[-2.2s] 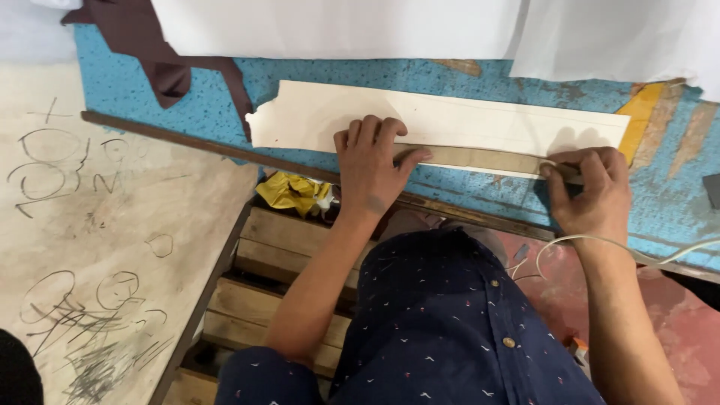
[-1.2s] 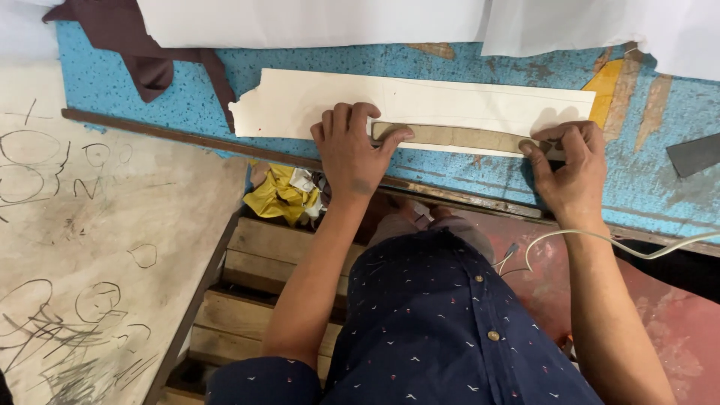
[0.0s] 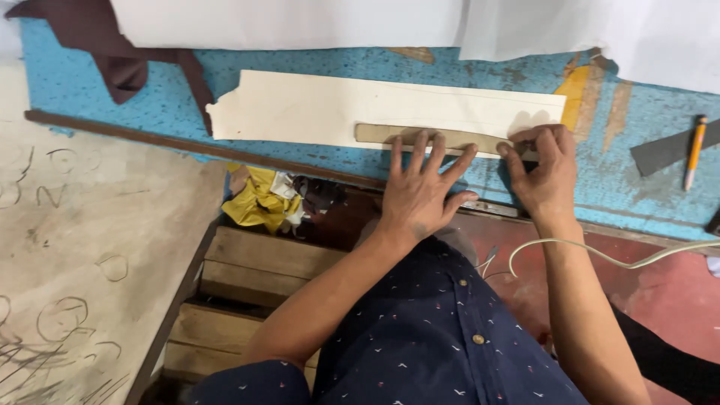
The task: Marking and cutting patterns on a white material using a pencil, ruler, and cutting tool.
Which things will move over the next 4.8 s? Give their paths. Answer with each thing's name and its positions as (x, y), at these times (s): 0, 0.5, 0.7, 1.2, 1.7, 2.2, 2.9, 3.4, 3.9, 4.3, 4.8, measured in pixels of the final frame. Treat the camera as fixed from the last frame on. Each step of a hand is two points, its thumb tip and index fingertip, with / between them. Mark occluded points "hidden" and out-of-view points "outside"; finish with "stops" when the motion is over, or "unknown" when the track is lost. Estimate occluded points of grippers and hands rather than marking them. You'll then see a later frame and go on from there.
curved tan cardboard template: (439, 138) (440, 138) (440, 140) (440, 138) (435, 135) (448, 134) (435, 134) (435, 134) (409, 133) (409, 134) (432, 135)
yellow pencil: (695, 152) (695, 152) (695, 152) (695, 152) (702, 135) (597, 128) (413, 116) (391, 118) (383, 116) (389, 119) (432, 122)
right hand: (500, 148)/(516, 138) (509, 173)/(514, 147) (510, 173)/(514, 147) (509, 172)/(513, 146) (627, 156)/(646, 145) (661, 143)/(650, 137) (421, 122)/(407, 114) (400, 124)/(390, 119) (391, 125)/(378, 116) (398, 126)/(381, 118) (447, 130)/(421, 119)

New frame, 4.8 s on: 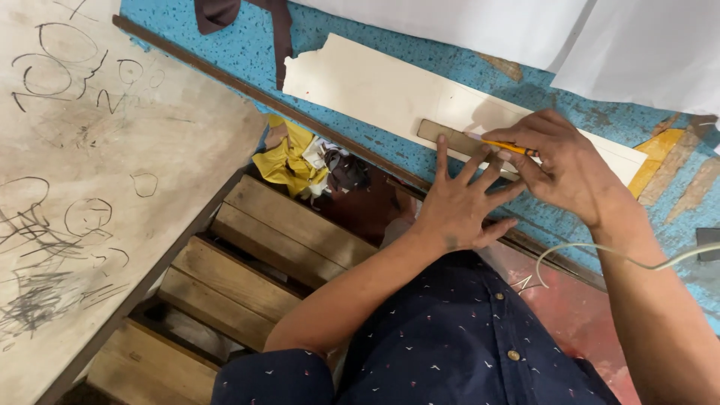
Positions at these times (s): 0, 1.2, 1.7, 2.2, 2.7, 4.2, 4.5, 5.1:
curved tan cardboard template: (489, 155) (501, 159) (497, 156) (498, 157) (499, 156) (421, 140) (431, 141) (448, 148)
yellow pencil: (504, 145) (613, 199) (599, 198) (612, 191) (641, 213) (608, 228) (614, 229) (586, 219)
left hand: (518, 224)/(530, 180) (520, 220)/(534, 176) (522, 217)/(538, 179) (529, 221)/(563, 181) (536, 220)/(559, 179) (504, 181)/(573, 191) (507, 181)/(574, 194) (521, 171)/(566, 192)
right hand: (510, 156)/(487, 137) (599, 209)/(585, 186) (571, 205)/(573, 179) (591, 190)/(577, 176) (619, 213)/(604, 196) (588, 227)/(590, 215) (590, 223)/(592, 213) (566, 215)/(567, 210)

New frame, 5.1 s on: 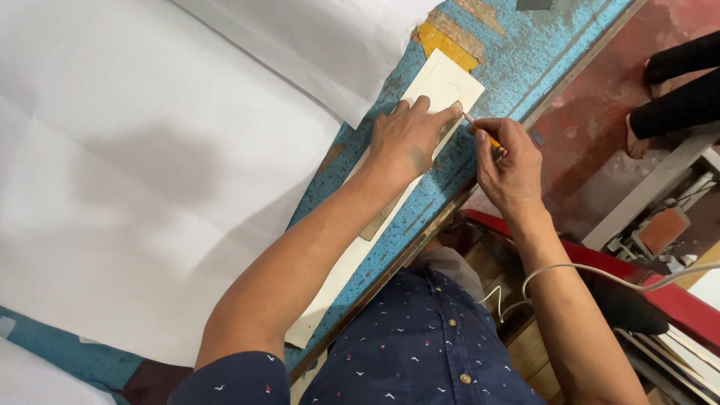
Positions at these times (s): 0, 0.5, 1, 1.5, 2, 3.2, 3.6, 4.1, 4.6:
curved tan cardboard template: (388, 210) (393, 203) (409, 188) (416, 176) (425, 168) (426, 158) (417, 159) (418, 158) (405, 169)
yellow pencil: (486, 135) (461, 148) (440, 159) (437, 158) (439, 159) (377, 244) (374, 240) (358, 263) (423, 231)
left hand: (426, 151)/(456, 115) (425, 143)/(459, 116) (436, 159)/(459, 106) (415, 135)/(436, 133) (400, 176)/(442, 127) (390, 179)/(441, 127) (366, 212)/(402, 179) (376, 207)/(407, 171) (403, 206)/(396, 160)
right hand: (479, 129)/(474, 125) (466, 136)/(463, 133) (449, 150)/(449, 150) (448, 144)/(450, 148) (449, 146)/(452, 149) (386, 234)/(386, 230) (384, 232)/(384, 228) (366, 252)/(368, 251) (438, 214)/(433, 213)

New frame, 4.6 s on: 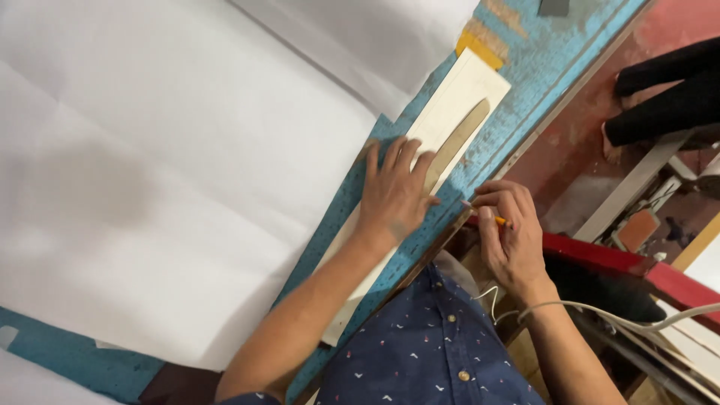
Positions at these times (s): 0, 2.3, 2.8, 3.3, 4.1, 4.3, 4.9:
long cream paper strip: (401, 191) (401, 239) (403, 246) (427, 236) (433, 228) (426, 225) (433, 217)
curved tan cardboard template: (439, 164) (542, 49) stops
yellow pencil: (488, 215) (569, 70) stops
large black scissors: hidden hidden hidden outside outside (509, 15) (503, 42)
left hand: (436, 201)/(432, 155) (471, 135)/(439, 140) (501, 113)/(471, 120) (503, 135)/(471, 156) (499, 124)/(473, 139) (485, 117)/(461, 133) (486, 119)/(465, 134)

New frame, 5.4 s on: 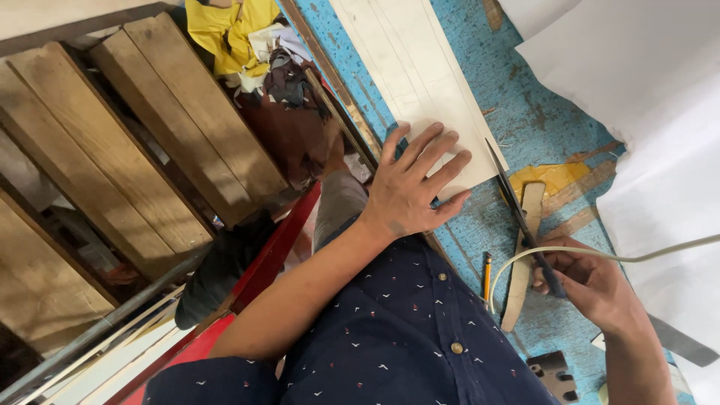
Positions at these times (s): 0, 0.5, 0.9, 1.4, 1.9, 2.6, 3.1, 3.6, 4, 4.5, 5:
long cream paper strip: (405, 62) (409, 69) (406, 68) (404, 63) (393, 41) (393, 35) (391, 34) (386, 33) (381, 21) outside outside
large black scissors: (526, 227) (524, 228) (522, 226) (521, 226) (515, 210) (508, 194) (502, 186) (496, 189) (501, 215) (480, 164) (478, 163)
left hand: (471, 189)/(466, 156) (471, 189)/(466, 156) (471, 187)/(467, 155) (472, 173)/(468, 140) (436, 114)/(431, 75) (434, 114)/(430, 77) (433, 114)/(429, 77) (432, 127)/(426, 85) (431, 125)/(424, 75) (408, 63)/(409, 17) (408, 70)/(410, 17)
right hand: (547, 270)/(532, 258) (542, 270)/(531, 256) (545, 271)/(533, 252) (545, 271)/(534, 252) (536, 255)/(527, 243) (523, 241)/(515, 230) (514, 237)/(506, 223) (504, 236)/(499, 228) (521, 267)/(503, 252) (486, 203)/(478, 194) (497, 210)/(479, 199)

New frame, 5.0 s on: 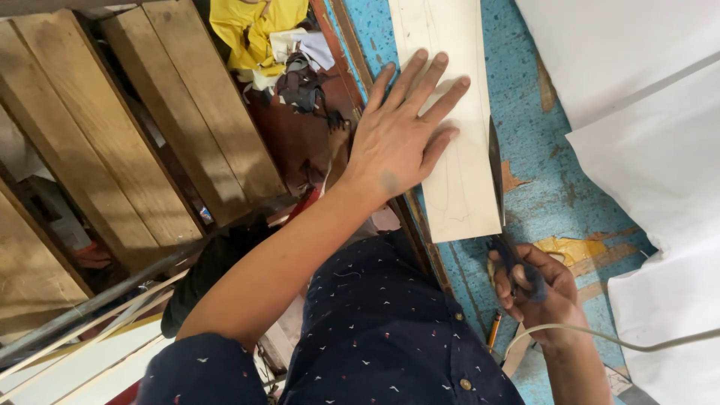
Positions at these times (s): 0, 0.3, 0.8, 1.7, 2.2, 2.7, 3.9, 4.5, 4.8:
large black scissors: (502, 223) (507, 224) (503, 212) (501, 213) (503, 193) (504, 189) (500, 173) (504, 178) (502, 167)
left hand: (456, 131)/(468, 85) (438, 248)/(478, 169) (442, 194)/(473, 169) (428, 178)/(459, 107) (428, 175)/(458, 108) (425, 178)/(458, 106) (422, 170)/(456, 109) (450, 51)/outside (447, 53)/outside
right hand: (516, 274)/(497, 256) (522, 272)/(502, 258) (501, 265)/(496, 253) (501, 270)/(498, 250) (500, 250)/(500, 241) (508, 249)/(505, 239) (505, 236)/(498, 231) (507, 236)/(500, 230) (503, 228)/(497, 216)

